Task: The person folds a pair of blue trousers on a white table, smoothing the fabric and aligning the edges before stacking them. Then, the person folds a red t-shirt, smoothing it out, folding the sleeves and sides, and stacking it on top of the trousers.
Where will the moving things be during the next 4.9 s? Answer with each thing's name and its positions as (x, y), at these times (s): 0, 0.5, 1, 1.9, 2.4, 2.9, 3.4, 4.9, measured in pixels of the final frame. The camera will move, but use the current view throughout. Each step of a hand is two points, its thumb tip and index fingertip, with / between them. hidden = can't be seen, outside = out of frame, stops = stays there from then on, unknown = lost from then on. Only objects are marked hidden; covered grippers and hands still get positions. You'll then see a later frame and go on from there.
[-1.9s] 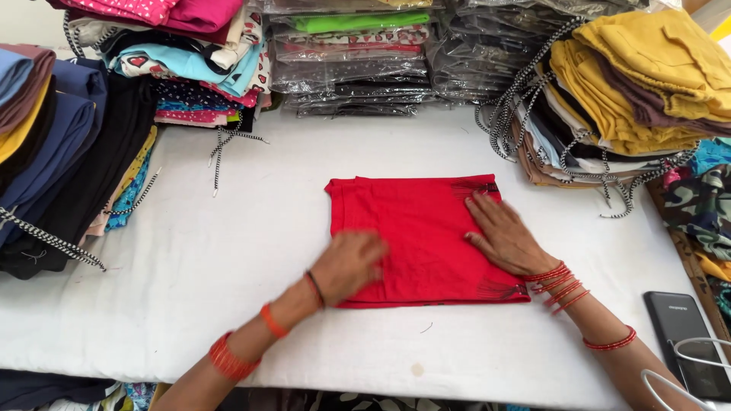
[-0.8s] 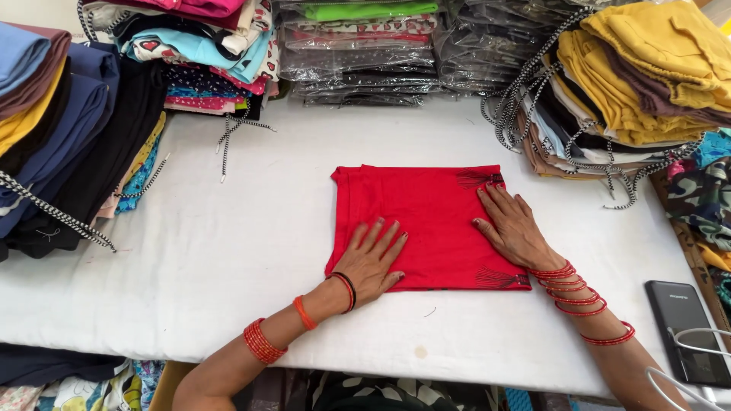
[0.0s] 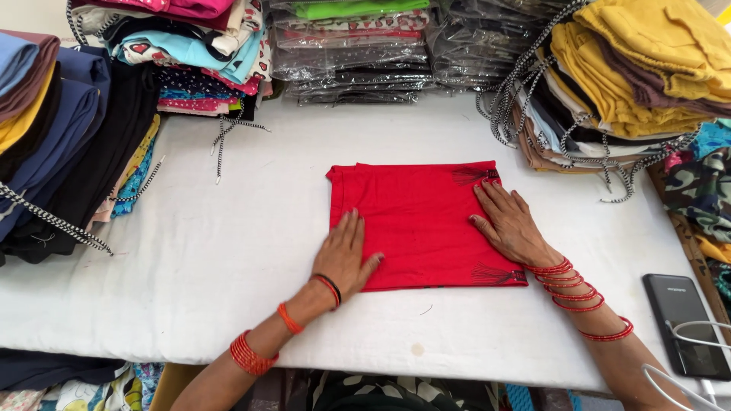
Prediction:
red printed t-shirt: (420, 225) (420, 225) (420, 225) (418, 231) (420, 227) (418, 228) (419, 226) (429, 209)
left hand: (381, 254)/(358, 216) (417, 270)/(418, 234) (405, 290)/(413, 259) (353, 179)/(348, 163) (349, 165)/(344, 163) (402, 205)/(387, 167) (375, 233)/(363, 188) (325, 197)/(331, 183)
right hand: (472, 219)/(478, 186) (473, 219)/(478, 186) (473, 220)/(478, 187) (474, 181)/(483, 156) (485, 169)/(488, 162) (444, 205)/(450, 172) (484, 214)/(500, 183) (540, 242)/(526, 226)

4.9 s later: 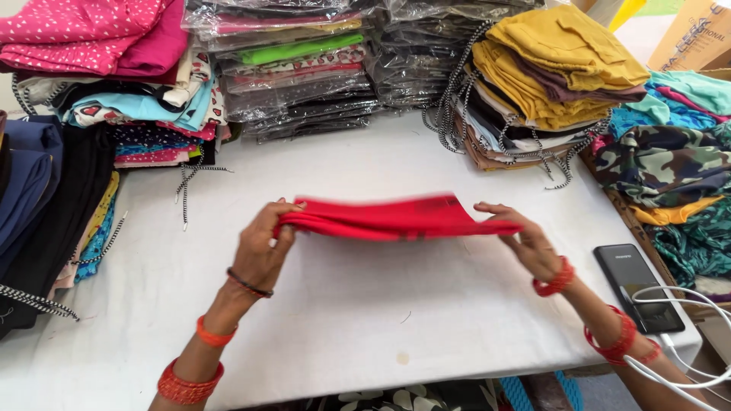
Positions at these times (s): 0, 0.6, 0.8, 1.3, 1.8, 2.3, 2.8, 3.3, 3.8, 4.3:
red printed t-shirt: (388, 218) (396, 234) stops
left hand: (291, 221)/(295, 207) (314, 187)/(313, 182) (309, 188)/(309, 185) (389, 229)/(382, 200) (385, 232)/(357, 198) (342, 203)/(327, 185) (333, 204)/(299, 181) (398, 268)/(391, 226) (379, 286)/(371, 245) (381, 287)/(372, 246)
right hand: (501, 233)/(486, 220) (469, 183)/(469, 192) (466, 186)/(467, 193) (396, 242)/(395, 206) (436, 197)/(449, 167) (439, 197)/(448, 171) (440, 198)/(448, 172) (415, 249)/(412, 213) (475, 260)/(471, 227) (448, 282)/(445, 277)

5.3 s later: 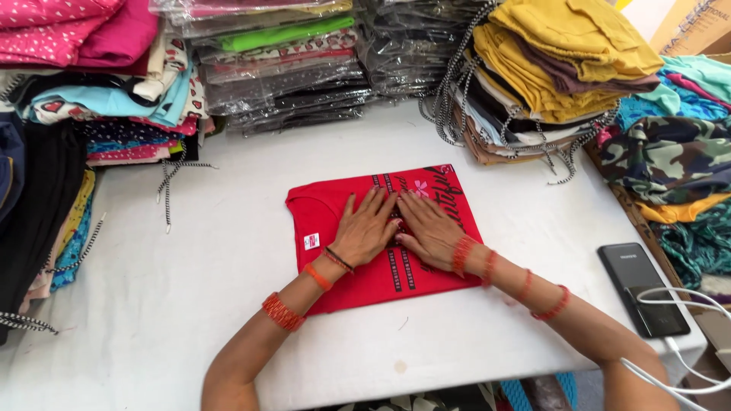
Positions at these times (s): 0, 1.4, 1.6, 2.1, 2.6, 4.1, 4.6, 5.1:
left hand: (395, 223)/(390, 194) (406, 273)/(397, 232) (399, 286)/(394, 243) (356, 318)/(356, 283) (372, 224)/(367, 191) (405, 301)/(394, 250) (370, 338)/(359, 285) (304, 286)/(277, 254)
right hand: (404, 235)/(406, 197) (411, 266)/(410, 223) (429, 269)/(428, 226) (464, 267)/(468, 223) (390, 221)/(387, 189) (407, 276)/(402, 235) (456, 273)/(455, 232) (463, 253)/(479, 212)

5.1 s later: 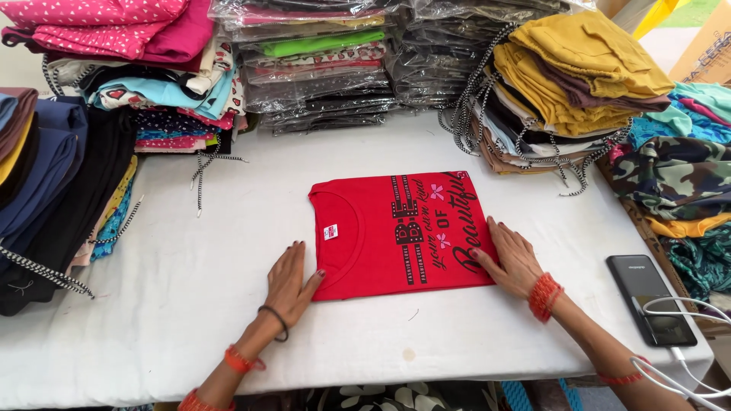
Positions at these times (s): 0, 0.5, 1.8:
left hand: (323, 273)/(299, 243) (334, 239)/(303, 215) (346, 239)/(333, 194)
right hand: (476, 253)/(492, 216) (464, 217)/(484, 184) (462, 232)/(458, 200)

